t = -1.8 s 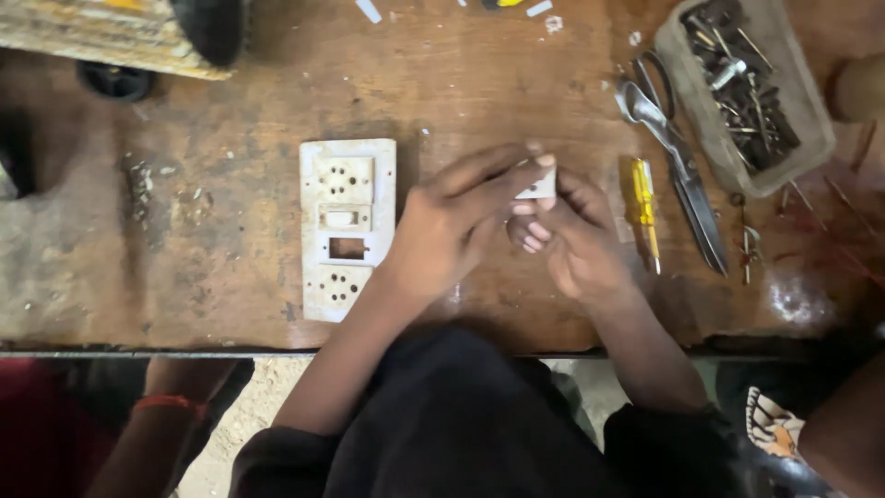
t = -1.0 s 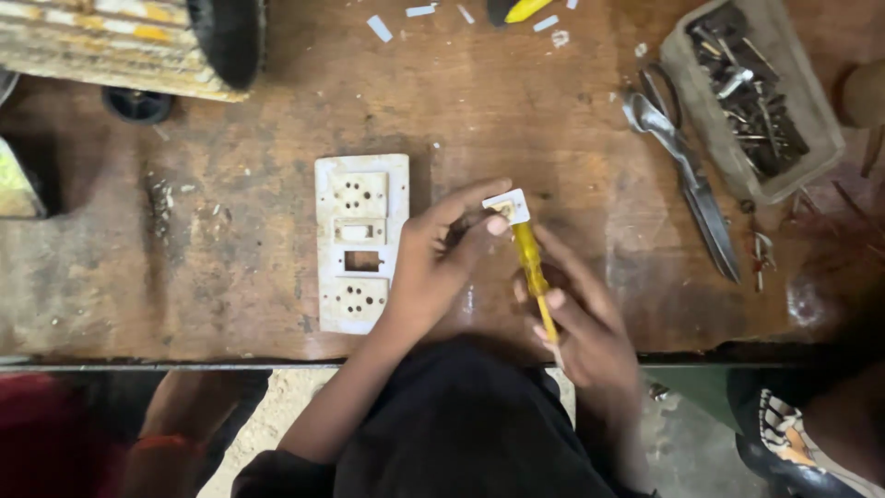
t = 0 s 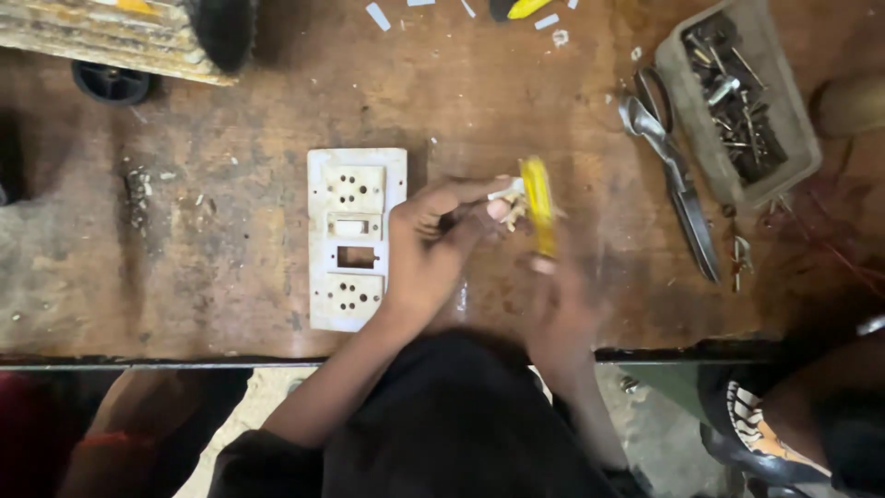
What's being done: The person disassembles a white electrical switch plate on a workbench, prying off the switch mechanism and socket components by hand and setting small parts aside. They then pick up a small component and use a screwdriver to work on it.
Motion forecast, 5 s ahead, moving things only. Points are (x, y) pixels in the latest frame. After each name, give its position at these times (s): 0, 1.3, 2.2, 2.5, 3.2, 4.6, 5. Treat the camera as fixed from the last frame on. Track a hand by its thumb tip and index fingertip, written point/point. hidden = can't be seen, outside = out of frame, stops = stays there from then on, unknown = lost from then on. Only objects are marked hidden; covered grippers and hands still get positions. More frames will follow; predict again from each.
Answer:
yellow screwdriver: (541, 221) (566, 196) (530, 198) (570, 207) (634, 200) (633, 229) (631, 226)
small white switch component: (507, 198) (507, 190) (507, 193) (510, 196) (518, 197) (527, 186) (533, 190)
white plastic fragment with brass terminal: (513, 216) (500, 217) hidden hidden (510, 243) stops
left hand: (501, 214)/(507, 188) (475, 215)/(501, 181) (506, 215)/(495, 191) (506, 215)/(497, 197) (483, 214)/(511, 165) (511, 169)/(539, 175) (518, 176)/(540, 182)
right hand: (546, 289)/(546, 261) (602, 244)/(630, 210) (536, 247)/(540, 199) (552, 255)/(562, 204) (618, 231)/(663, 187) (607, 227)/(748, 233) (601, 217)/(713, 226)

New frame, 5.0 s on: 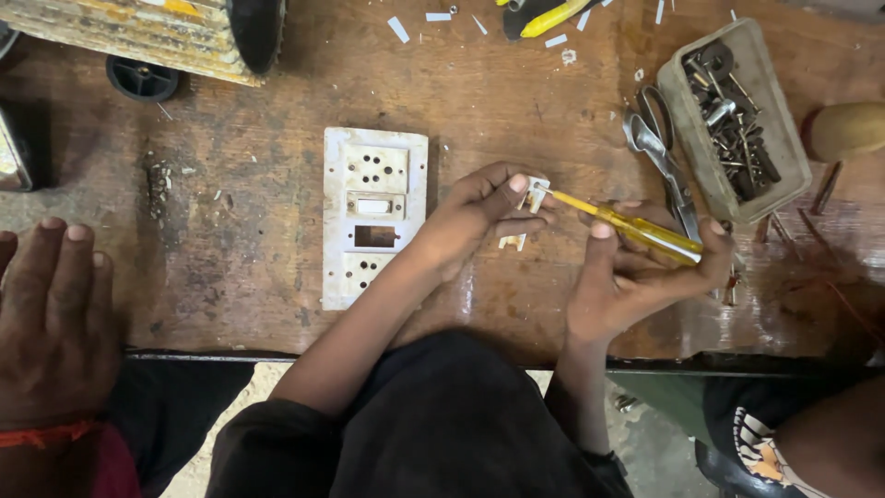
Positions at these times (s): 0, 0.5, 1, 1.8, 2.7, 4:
yellow screwdriver: (629, 225) (628, 225) (628, 224) (629, 213) (576, 211) (598, 217)
white switch and socket plate: (375, 219) (375, 219) (375, 219) (402, 213) stops
left hand: (520, 178)/(541, 186) (524, 178)/(555, 173) (527, 194)/(548, 172) (530, 202)/(552, 187) (530, 200)/(550, 180) (517, 196)/(537, 159)
right hand: (601, 216)/(707, 226) (608, 221)/(711, 234) (607, 218)/(687, 237) (614, 243)/(696, 224) (632, 244)/(603, 209) (596, 246)/(604, 210)

